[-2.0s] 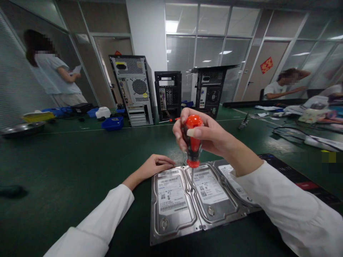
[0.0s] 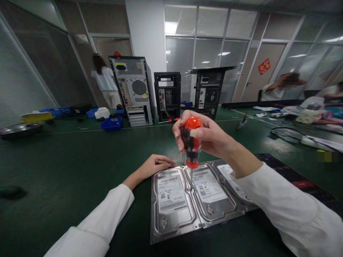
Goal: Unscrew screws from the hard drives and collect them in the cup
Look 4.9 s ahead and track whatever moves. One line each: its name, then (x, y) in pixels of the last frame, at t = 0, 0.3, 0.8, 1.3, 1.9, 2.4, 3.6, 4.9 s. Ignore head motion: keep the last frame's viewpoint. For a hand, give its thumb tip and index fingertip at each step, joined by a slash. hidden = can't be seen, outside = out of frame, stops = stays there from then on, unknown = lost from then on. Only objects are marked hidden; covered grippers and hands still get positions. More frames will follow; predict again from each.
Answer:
red and black screwdriver: (193, 146) (195, 144) (192, 144) (190, 145) (189, 147) (188, 144) (200, 143) (187, 143)
right hand: (193, 134)/(185, 128) (202, 114)/(180, 121) (199, 111)/(176, 120) (198, 113)/(175, 122) (194, 124)/(176, 130) (186, 137)/(177, 124) (193, 128)/(194, 124) (191, 124)/(172, 123)

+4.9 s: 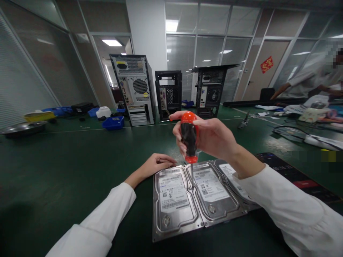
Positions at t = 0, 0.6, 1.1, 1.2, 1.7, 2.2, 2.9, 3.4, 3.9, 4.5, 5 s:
red and black screwdriver: (190, 142) (190, 143) (195, 142) (191, 143) (198, 140) (198, 140) (193, 143) (190, 143) (190, 143) (194, 145) (193, 145)
right hand: (194, 122)/(174, 121) (195, 115)/(174, 125) (202, 116)/(180, 120) (195, 125)/(178, 122) (194, 115)/(194, 120) (205, 106)/(190, 118) (196, 119)/(179, 124) (194, 118)/(174, 126) (195, 118)/(176, 125) (201, 115)/(184, 131) (200, 125)/(182, 131)

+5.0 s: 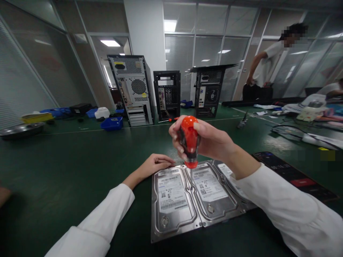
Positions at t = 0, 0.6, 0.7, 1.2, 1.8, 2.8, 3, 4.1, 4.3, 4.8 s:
red and black screwdriver: (190, 146) (196, 142) (197, 133) (193, 136) (192, 140) (191, 141) (191, 141) (190, 143) (192, 141) (194, 143)
right hand: (196, 125)/(179, 131) (184, 145)/(186, 135) (187, 132)/(188, 124) (178, 133)/(183, 125) (177, 136)/(180, 130) (177, 139)/(179, 132) (177, 140)/(180, 133) (196, 112)/(183, 129) (196, 112)/(190, 118) (191, 121)/(191, 119)

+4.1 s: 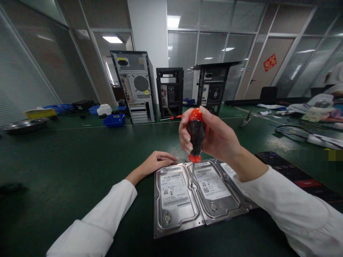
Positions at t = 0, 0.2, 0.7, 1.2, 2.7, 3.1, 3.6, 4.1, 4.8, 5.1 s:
left hand: (174, 163)/(177, 161) (174, 162)/(177, 161) (174, 162)/(177, 161) (174, 162)/(177, 160) (174, 162)/(177, 161) (174, 162)/(178, 161) (179, 158)/(187, 159) stops
right hand: (203, 107)/(189, 125) (204, 107)/(196, 114) (199, 117)/(198, 115) (198, 119)/(188, 115) (201, 113)/(182, 126) (207, 105)/(187, 119) (196, 111)/(180, 118) (207, 107)/(190, 125) (202, 109)/(190, 117) (203, 120)/(193, 119)

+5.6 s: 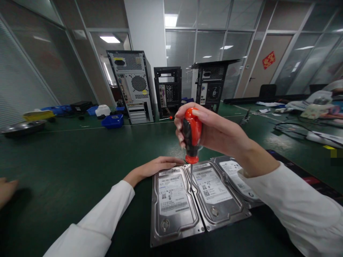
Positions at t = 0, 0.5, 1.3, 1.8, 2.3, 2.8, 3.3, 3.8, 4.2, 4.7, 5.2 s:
red and black screwdriver: (192, 140) (194, 142) (192, 140) (196, 144) (197, 138) (202, 141) (203, 139) (203, 141) (200, 140) stops
right hand: (196, 112)/(180, 118) (195, 114)/(177, 120) (186, 113)/(175, 115) (179, 134)/(178, 129) (189, 119)/(192, 118) (200, 123)/(196, 123) (193, 114)/(200, 120) (195, 123)/(200, 120) (188, 126)/(194, 118) (190, 132)/(193, 121) (190, 137)/(193, 119)

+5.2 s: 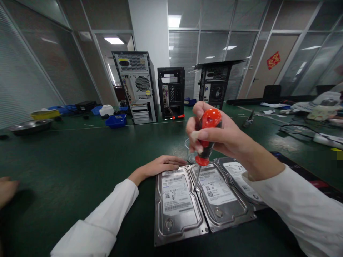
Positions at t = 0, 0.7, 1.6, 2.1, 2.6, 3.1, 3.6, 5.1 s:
red and black screwdriver: (206, 141) (206, 141) (210, 142) (203, 141) (208, 142) (215, 145) (207, 145) (208, 144)
right hand: (197, 137)/(199, 119) (214, 117)/(196, 118) (209, 124)/(206, 122) (203, 133)/(192, 118) (200, 126)/(204, 119) (207, 131)/(213, 123) (206, 134)/(200, 128) (199, 132)/(203, 120)

